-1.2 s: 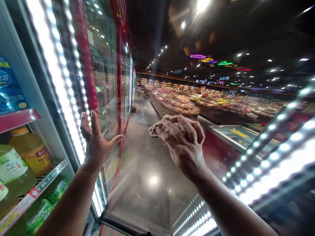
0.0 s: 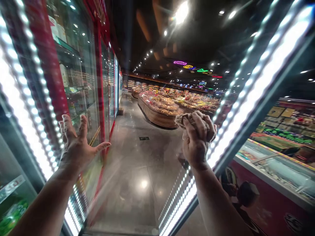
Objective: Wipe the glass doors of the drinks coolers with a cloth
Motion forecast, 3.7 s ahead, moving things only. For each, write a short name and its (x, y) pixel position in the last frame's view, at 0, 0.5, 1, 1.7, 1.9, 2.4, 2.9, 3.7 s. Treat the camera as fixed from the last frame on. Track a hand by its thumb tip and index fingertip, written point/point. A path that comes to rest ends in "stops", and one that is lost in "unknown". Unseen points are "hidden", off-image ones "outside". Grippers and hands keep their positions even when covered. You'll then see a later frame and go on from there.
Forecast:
crumpled beige cloth: (192, 123) (199, 131) (210, 134) (213, 114) (217, 107) (197, 106) (169, 112) (156, 104)
right hand: (182, 134)/(178, 121) (191, 137)/(192, 126) (199, 135)/(211, 122) (200, 117)/(208, 101) (200, 115)/(206, 99) (185, 115)/(185, 100) (165, 115)/(160, 104) (151, 112)/(143, 101)

